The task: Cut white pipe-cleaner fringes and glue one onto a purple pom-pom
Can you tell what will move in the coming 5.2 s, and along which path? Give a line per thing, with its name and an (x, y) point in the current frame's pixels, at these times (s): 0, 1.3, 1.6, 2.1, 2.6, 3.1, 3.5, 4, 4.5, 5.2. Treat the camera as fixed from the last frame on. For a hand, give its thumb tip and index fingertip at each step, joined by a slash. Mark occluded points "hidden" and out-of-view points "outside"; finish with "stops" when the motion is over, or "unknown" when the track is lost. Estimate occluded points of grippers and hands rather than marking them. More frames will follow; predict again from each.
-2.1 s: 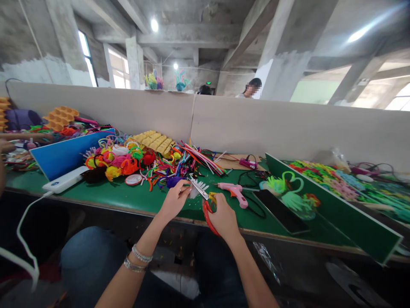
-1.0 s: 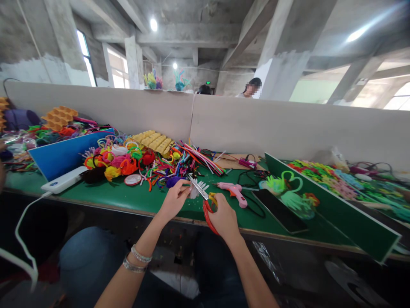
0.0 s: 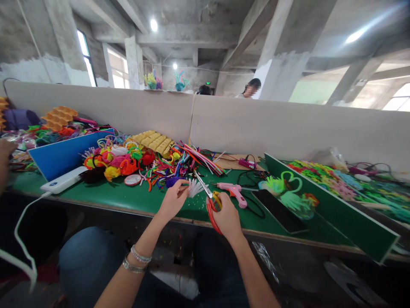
scissors with red and yellow handles: (211, 198) (205, 199) (205, 199) (205, 199) (205, 200) (206, 199) (206, 199) (206, 199) (206, 199) (222, 194)
right hand: (209, 200)/(213, 200) (205, 203)/(209, 200) (205, 203)/(209, 201) (205, 204)/(209, 203) (205, 204)/(208, 205) (204, 203)/(208, 203) (202, 204)/(209, 199) (203, 203)/(208, 198) (203, 203)/(208, 202) (216, 197)/(227, 191)

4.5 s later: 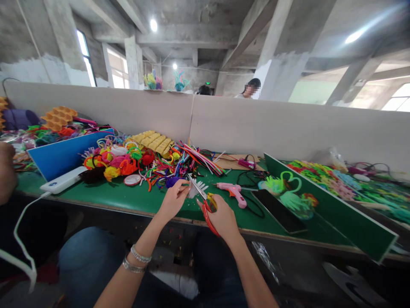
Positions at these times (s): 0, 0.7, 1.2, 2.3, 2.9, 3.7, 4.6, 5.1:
scissors with red and yellow handles: (206, 199) (222, 194) (217, 196) (222, 193) (224, 193) (212, 200) (207, 199) (206, 199)
right hand: (203, 203)/(208, 202) (216, 197)/(227, 191) (215, 200)/(223, 192) (221, 199)/(229, 192) (223, 199)/(231, 191) (206, 203)/(210, 199) (203, 202)/(210, 198) (203, 201)/(210, 201)

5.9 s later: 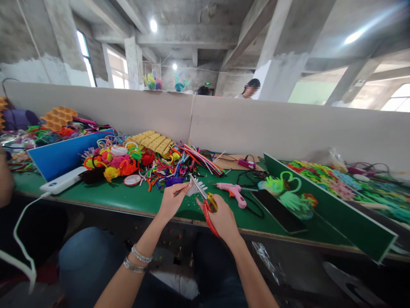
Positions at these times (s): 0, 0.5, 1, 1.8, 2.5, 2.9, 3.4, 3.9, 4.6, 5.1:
scissors with red and yellow handles: (207, 199) (208, 199) (227, 192) (227, 196) (216, 197) (216, 197) (212, 199) stops
white pipe-cleaner fringe: (195, 187) (196, 185) (191, 183) (188, 186) (183, 183) (178, 181) (186, 186) (189, 187) stops
right hand: (201, 202)/(209, 205) (203, 202)/(209, 205) (223, 195)/(236, 191) (226, 201)/(232, 194) (209, 200)/(215, 194) (211, 199)/(216, 194) (205, 202)/(211, 196) (203, 203)/(208, 198) (204, 203)/(209, 200) (204, 203)/(210, 204)

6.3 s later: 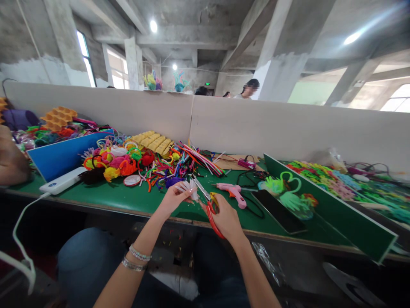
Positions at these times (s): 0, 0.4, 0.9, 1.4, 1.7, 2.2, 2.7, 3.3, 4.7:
scissors with red and yellow handles: (209, 199) (210, 199) (209, 199) (210, 199) (214, 197) (219, 195) (214, 197) (216, 196) (209, 199)
right hand: (205, 205)/(209, 200) (205, 205)/(210, 203) (206, 204)/(212, 206) (206, 204)/(211, 205) (209, 200)/(216, 199) (214, 197)/(226, 191) (208, 201)/(216, 196) (212, 200)/(219, 196) (205, 203)/(211, 198)

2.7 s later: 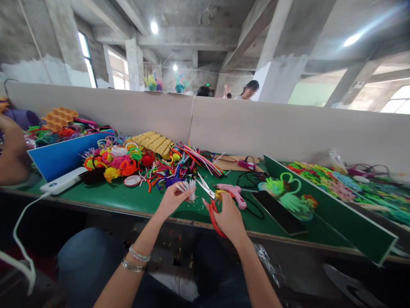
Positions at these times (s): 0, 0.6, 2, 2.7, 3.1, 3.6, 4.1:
right hand: (208, 202)/(216, 196) (212, 200)/(219, 196) (205, 204)/(211, 199) (205, 204)/(211, 201) (205, 204)/(210, 204) (204, 205)/(209, 205) (204, 203)/(211, 208)

